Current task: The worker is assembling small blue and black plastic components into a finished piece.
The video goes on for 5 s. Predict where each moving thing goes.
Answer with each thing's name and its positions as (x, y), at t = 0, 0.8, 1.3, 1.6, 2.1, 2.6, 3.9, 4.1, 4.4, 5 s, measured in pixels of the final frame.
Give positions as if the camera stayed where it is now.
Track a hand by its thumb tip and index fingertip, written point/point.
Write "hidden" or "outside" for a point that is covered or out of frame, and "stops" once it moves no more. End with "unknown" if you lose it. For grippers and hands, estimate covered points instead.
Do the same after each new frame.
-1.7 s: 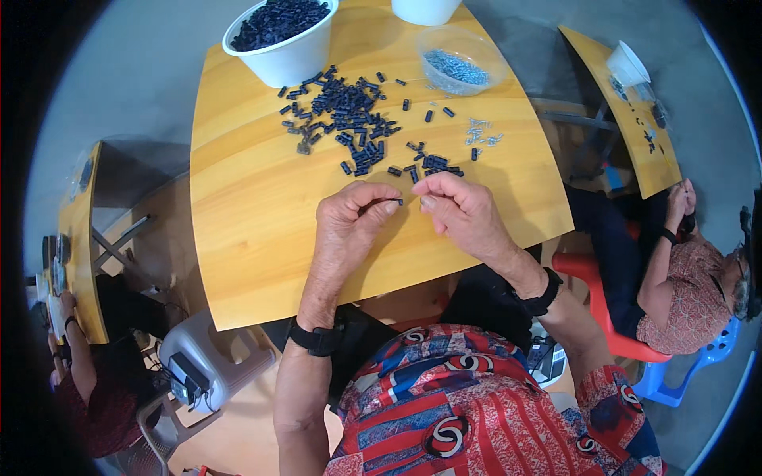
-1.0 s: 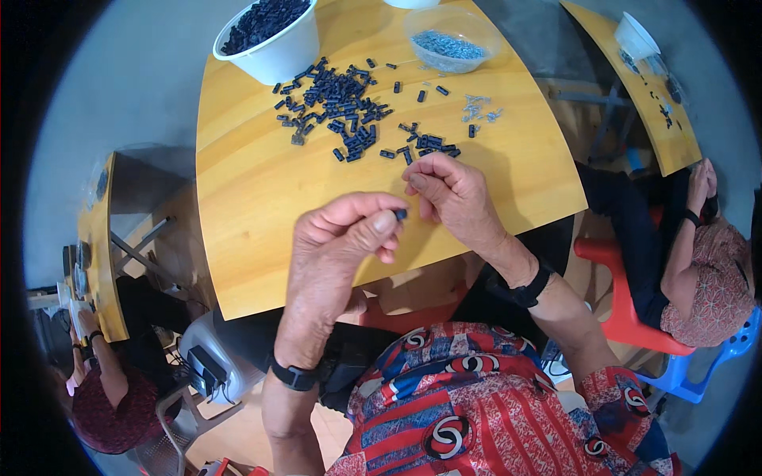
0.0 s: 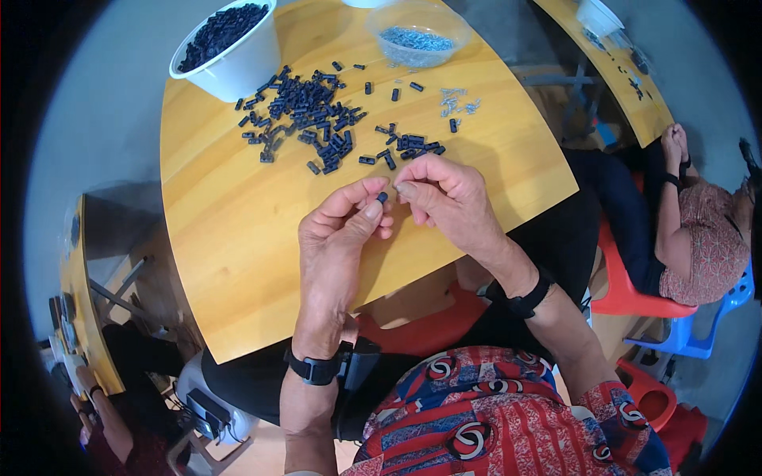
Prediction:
black plastic connector piece: (382, 198) (380, 210) (386, 209) (389, 208) (388, 212) (388, 217) (395, 206) stops
small blue and silver pin: (396, 187) (388, 211) (393, 209) hidden hidden hidden (413, 188) (415, 186) (415, 187) (418, 200)
left hand: (376, 206)/(381, 188) (365, 211)/(369, 201) (366, 211)/(370, 200) (370, 210)/(373, 200) (387, 222)/(387, 215) (390, 228)/(389, 223) (395, 216)/(396, 210) (394, 216)/(395, 210) stops
right hand: (400, 190)/(399, 193) (393, 216)/(398, 210) (395, 214)/(401, 206) (397, 213)/(402, 205) (399, 213)/(403, 206) (395, 216)/(398, 209) (414, 186)/(405, 187) (416, 185)/(405, 187) (418, 184)/(407, 186) (422, 197)/(408, 198)

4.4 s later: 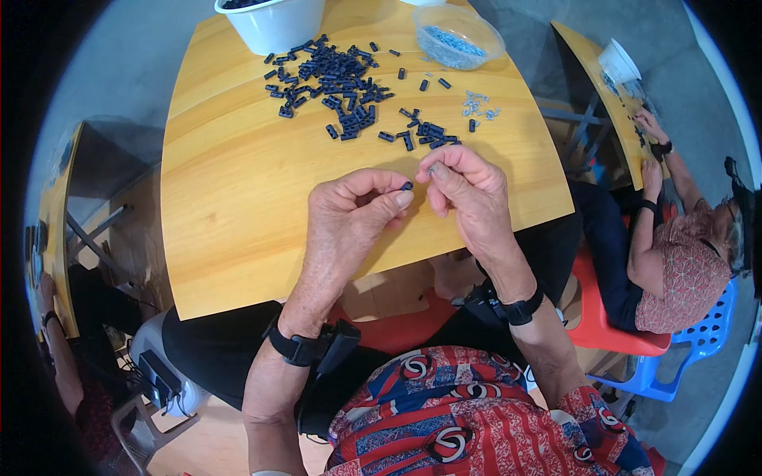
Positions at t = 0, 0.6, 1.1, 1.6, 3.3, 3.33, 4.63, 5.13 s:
small blue and silver pin: (431, 171) (431, 184) (423, 191) (418, 196) (408, 190) stops
right hand: (434, 169)/(424, 169) (436, 182)/(422, 181) (430, 187)/(412, 176) (432, 192)/(415, 167) (429, 200)/(419, 190) (428, 201)/(418, 191) (475, 131)/(478, 124) (474, 139)/(470, 129)

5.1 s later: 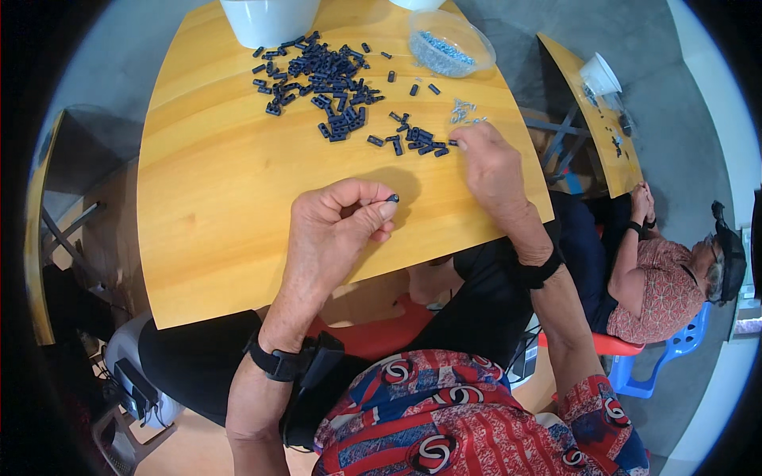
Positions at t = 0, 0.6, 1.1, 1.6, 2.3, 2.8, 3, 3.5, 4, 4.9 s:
black plastic connector piece: (454, 143) (415, 194) (417, 155) hidden hidden hidden hidden hidden hidden hidden
black plastic connector piece: (398, 146) (398, 146) (398, 146) (398, 146) (398, 146) (401, 123) (413, 166) (403, 198) (395, 206) (393, 189)
right hand: (461, 146)/(457, 136) (432, 182)/(419, 187) (427, 154)/(424, 149) (409, 139)/(407, 132) (400, 130)/(401, 131) (406, 117)/(410, 113) (424, 168)/(420, 171) (408, 194)/(406, 195) (406, 198)/(407, 203) (400, 186)/(398, 186)

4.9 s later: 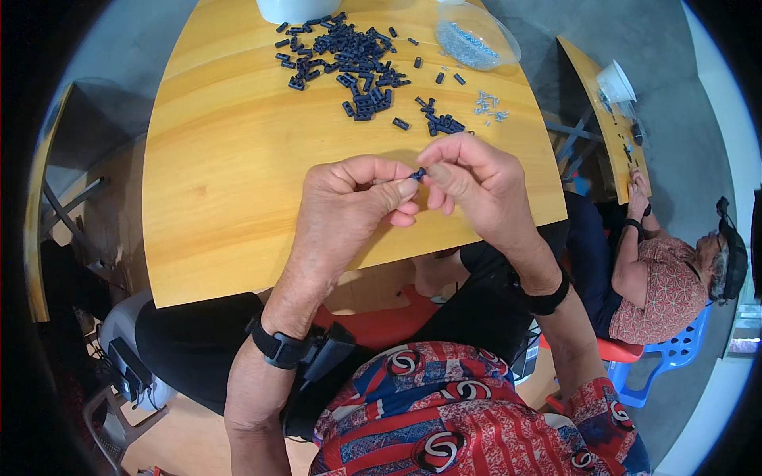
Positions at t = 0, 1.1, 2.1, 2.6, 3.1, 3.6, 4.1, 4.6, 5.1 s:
black plastic connector piece: (414, 176) (413, 175) (416, 183) (412, 186) (412, 193) (412, 179) (419, 178) (420, 187) (420, 186)
left hand: (406, 183)/(411, 180) (414, 183)/(415, 179) (410, 191)/(416, 190) (406, 193)/(419, 196) (407, 199)/(419, 207) (408, 185)/(418, 195) (412, 186)/(418, 198) (411, 194)/(414, 209) (405, 203)/(422, 205)
right hand: (428, 169)/(425, 169) (421, 178)/(423, 162) (413, 200)/(433, 184) (404, 204)/(427, 188) (409, 214)/(431, 199) (412, 195)/(430, 179) (421, 196)/(439, 183) (429, 209)/(443, 199) (406, 235)/(430, 214)

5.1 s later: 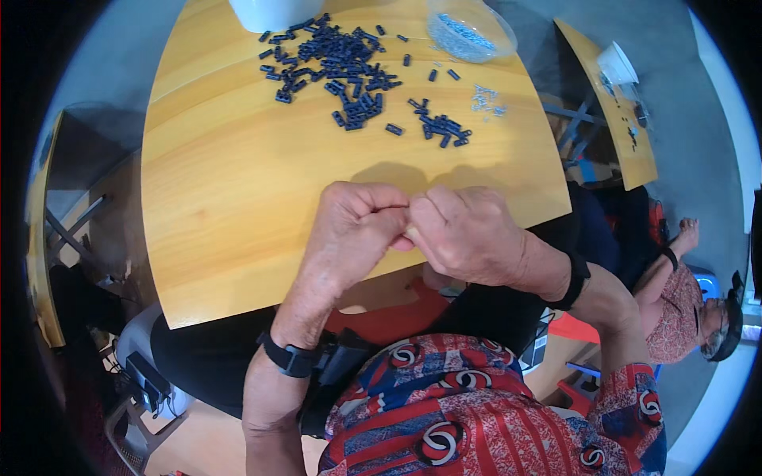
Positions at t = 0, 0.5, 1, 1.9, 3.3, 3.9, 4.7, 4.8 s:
black plastic connector piece: (416, 197) (416, 197) (500, 185) (596, 177) hidden hidden hidden hidden
black plastic connector piece: (419, 194) (418, 192) (503, 184) (597, 181) hidden hidden hidden hidden
black plastic connector piece: hidden hidden hidden hidden hidden (398, 162) (387, 182) (389, 185)
left hand: (402, 215)/(419, 215) (410, 202)/(418, 209) (401, 226)/(411, 229) (396, 213)/(392, 215) (414, 217)/(415, 217) (416, 218)/(420, 211) (385, 205)/(383, 175) (389, 205)/(389, 176)
right hand: (405, 246)/(427, 225) (417, 219)/(432, 200) (403, 243)/(423, 232) (590, 187)/(591, 165) (457, 139)/(453, 132) (469, 186)/(473, 165) (475, 170)/(478, 158) (468, 170)/(470, 153)

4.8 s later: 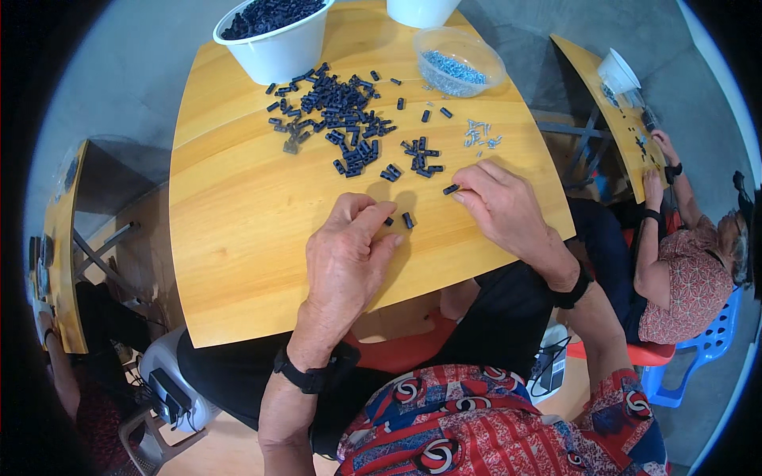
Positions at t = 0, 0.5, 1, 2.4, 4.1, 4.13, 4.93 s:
black plastic connector piece: (388, 221) (389, 225) (393, 229) (385, 224) (381, 218) (381, 218) (369, 217)
black plastic connector piece: (408, 220) (401, 224) (426, 217) hidden hidden hidden hidden
left hand: (389, 240)/(387, 213) (385, 235)/(387, 222) (389, 237)/(388, 228) (381, 233)/(383, 224) (373, 229)/(375, 217) (373, 229)/(376, 217) (367, 228)/(368, 215)
right hand: (463, 202)/(463, 186) (417, 239)/(408, 218) (434, 229)/(425, 213) (421, 153)/(417, 152) (488, 167)/(489, 155) (488, 165)/(490, 153) (486, 160)/(487, 156)

